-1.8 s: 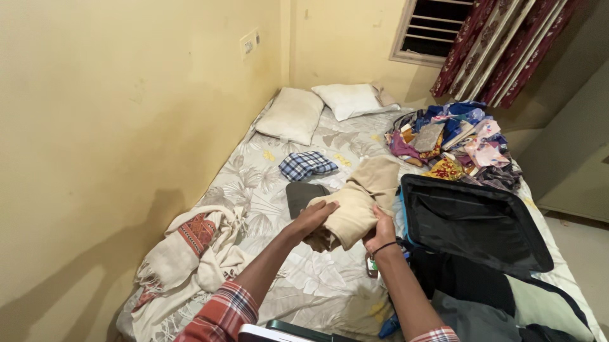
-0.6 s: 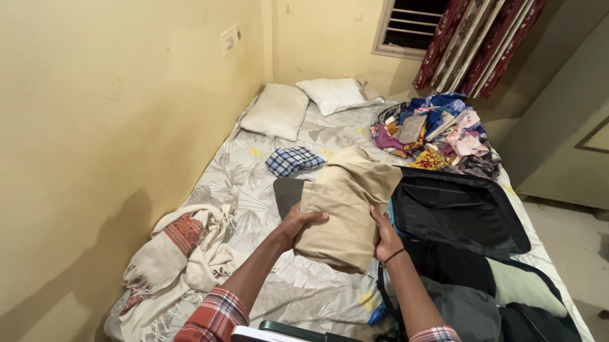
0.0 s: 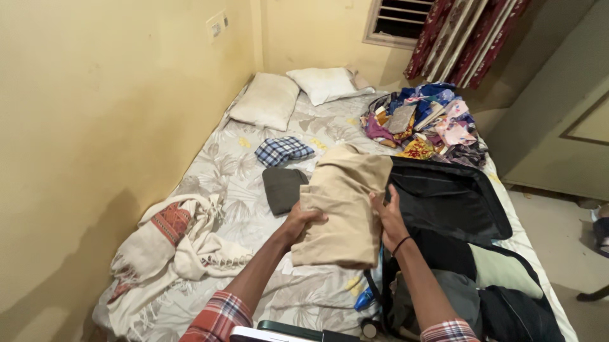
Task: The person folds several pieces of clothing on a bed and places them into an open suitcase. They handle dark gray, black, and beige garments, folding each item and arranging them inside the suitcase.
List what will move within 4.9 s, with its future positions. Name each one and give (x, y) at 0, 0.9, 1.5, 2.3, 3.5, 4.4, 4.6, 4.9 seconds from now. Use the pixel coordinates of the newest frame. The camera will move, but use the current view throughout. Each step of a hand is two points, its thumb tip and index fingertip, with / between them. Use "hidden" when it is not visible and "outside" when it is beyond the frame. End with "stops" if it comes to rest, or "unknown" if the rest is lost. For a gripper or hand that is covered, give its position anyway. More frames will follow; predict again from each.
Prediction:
beige garment: (343, 209) (304, 191) (315, 196) (335, 204) (384, 266) (462, 288) (483, 282) (501, 270)
left hand: (323, 217)/(324, 203) (306, 202)/(291, 198) (311, 201)/(315, 194) (315, 213)/(323, 205) (344, 260)/(350, 239) (434, 287)/(426, 265) (457, 278)/(444, 258) (479, 270)/(465, 251)
right hand: (373, 195)/(390, 186) (302, 255)/(317, 201) (348, 206)/(379, 201) (360, 230)/(382, 205) (414, 292)/(430, 280) (501, 312)/(508, 296) (519, 303)/(525, 288) (537, 289)/(545, 274)

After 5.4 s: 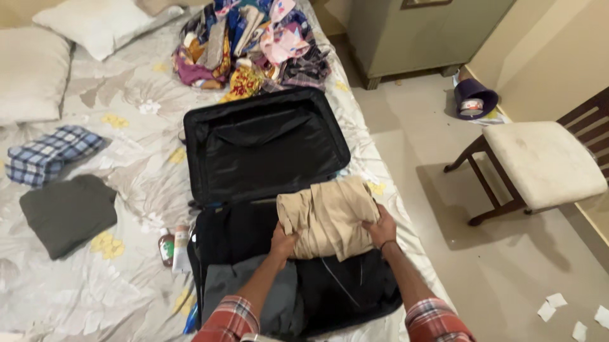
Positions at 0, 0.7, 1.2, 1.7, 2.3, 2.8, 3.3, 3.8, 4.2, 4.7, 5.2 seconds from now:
beige garment: (328, 219) (328, 222) (323, 217) (322, 217) (327, 218) (325, 218) (327, 217) (340, 206) stops
left hand: (301, 231)/(291, 216) (304, 238)/(302, 212) (311, 251)/(304, 212) (310, 253)/(304, 213) (310, 253)/(304, 214) (309, 253)/(304, 213) (308, 252)/(304, 218) (276, 249)/(273, 235) (196, 290)/(193, 275) outside/(64, 333) outside
right hand: (361, 222)/(370, 204) (356, 241)/(350, 198) (343, 246)/(344, 193) (346, 242)/(337, 192) (371, 241)/(351, 211) (359, 225)/(335, 204) (354, 232)/(340, 209) (330, 260)/(328, 239) (260, 275)/(255, 255) (171, 317)/(167, 294) outside/(75, 316)

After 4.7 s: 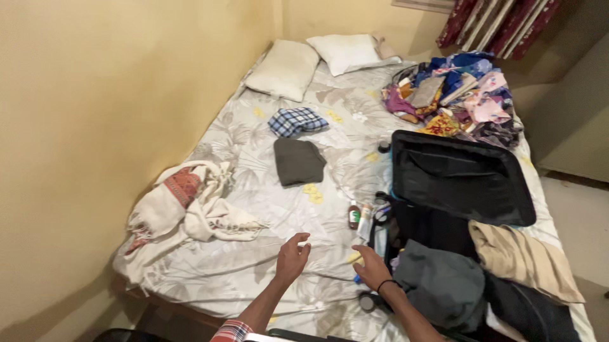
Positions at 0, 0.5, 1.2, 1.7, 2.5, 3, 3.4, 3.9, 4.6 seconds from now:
blue and white plaid cloth: (297, 122) (297, 122) (297, 122) (297, 122) (297, 122) (297, 122) (297, 122) (297, 122) (312, 148)
left hand: (308, 245)/(307, 234) (256, 243)/(256, 233) (266, 213)/(263, 204) (302, 204)/(298, 191) (267, 191)/(265, 181) (275, 187)/(273, 173) (290, 189)/(299, 174) (297, 189)/(302, 183) (294, 196)/(301, 191)
right hand: (356, 265)/(355, 248) (305, 249)/(304, 230) (303, 212)/(305, 192) (335, 217)/(340, 199) (309, 196)/(316, 184) (309, 170)/(316, 154) (300, 157)/(303, 139) (299, 137)/(306, 122) (319, 177)/(322, 176)

